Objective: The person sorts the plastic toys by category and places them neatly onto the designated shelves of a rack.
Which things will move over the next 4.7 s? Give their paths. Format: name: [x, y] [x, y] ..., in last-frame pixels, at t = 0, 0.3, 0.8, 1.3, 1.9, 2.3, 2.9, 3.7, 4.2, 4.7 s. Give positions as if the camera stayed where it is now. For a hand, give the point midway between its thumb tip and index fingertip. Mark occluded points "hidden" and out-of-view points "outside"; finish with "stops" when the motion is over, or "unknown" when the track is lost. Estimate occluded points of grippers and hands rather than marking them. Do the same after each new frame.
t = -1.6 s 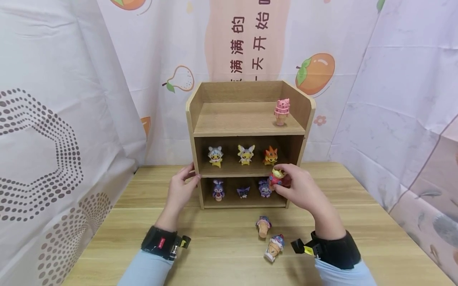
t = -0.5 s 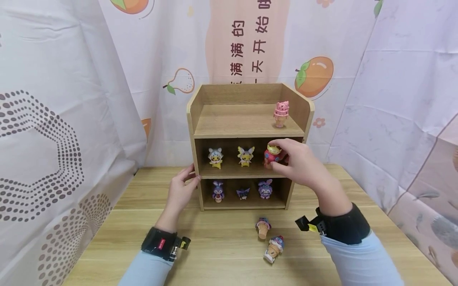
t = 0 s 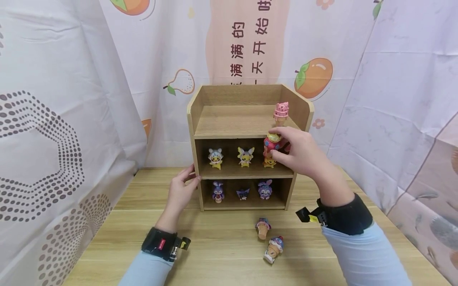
green alien ice cream cone toy: [271, 144] [271, 136] [271, 122] [267, 116] [262, 116] stops
right hand: [275, 141] [276, 134] [274, 121] [271, 113] [262, 113] [261, 114] [262, 112] [263, 112] [265, 111] [271, 114]

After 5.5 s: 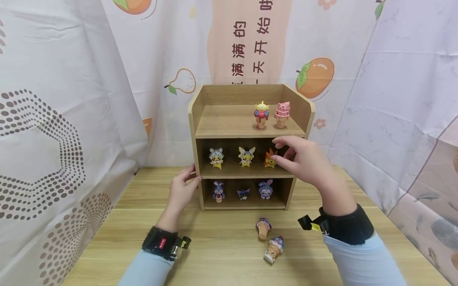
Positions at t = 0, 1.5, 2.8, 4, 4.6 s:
right hand: [278, 152] [275, 195] [270, 214] [267, 225] [267, 230]

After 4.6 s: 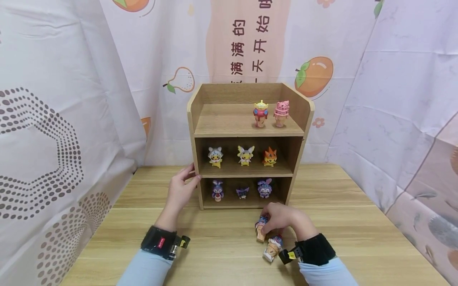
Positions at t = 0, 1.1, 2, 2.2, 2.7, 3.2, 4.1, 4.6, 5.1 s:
blue Stitch ice cream cone toy: [261, 228] [261, 225] [261, 213] [261, 210] [262, 203] [263, 198] [263, 186] [263, 174] [265, 163]
right hand: [266, 229] [265, 224] [264, 211] [264, 208] [264, 202] [265, 197] [266, 183] [267, 172] [268, 161]

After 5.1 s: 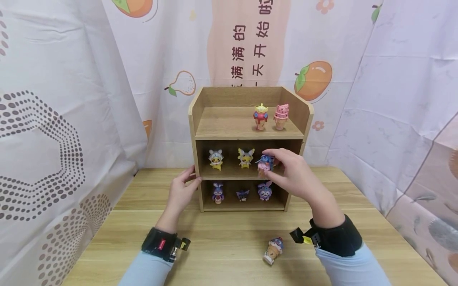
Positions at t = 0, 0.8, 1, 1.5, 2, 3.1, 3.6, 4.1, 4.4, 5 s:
blue Stitch ice cream cone toy: [265, 165] [263, 151] [263, 148] [262, 141] [259, 129] [246, 114] [239, 115] stops
right hand: [268, 163] [267, 146] [267, 143] [265, 135] [261, 124] [248, 109] [240, 111] stops

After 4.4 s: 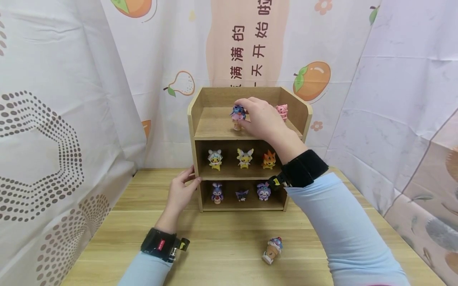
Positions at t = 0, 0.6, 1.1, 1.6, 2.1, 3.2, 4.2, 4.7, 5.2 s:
right hand: [239, 111] [237, 111] [237, 111] [238, 111] [238, 112] [247, 116] [263, 160] [270, 186] [272, 207]

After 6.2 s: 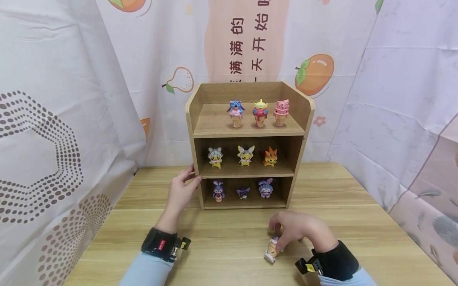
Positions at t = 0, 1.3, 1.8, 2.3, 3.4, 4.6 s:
purple and white ice cream cone toy: [273, 249] [270, 241] [265, 230] [261, 209] [257, 167] [246, 132]
right hand: [280, 244] [274, 242] [269, 229] [265, 209] [263, 166] [252, 130]

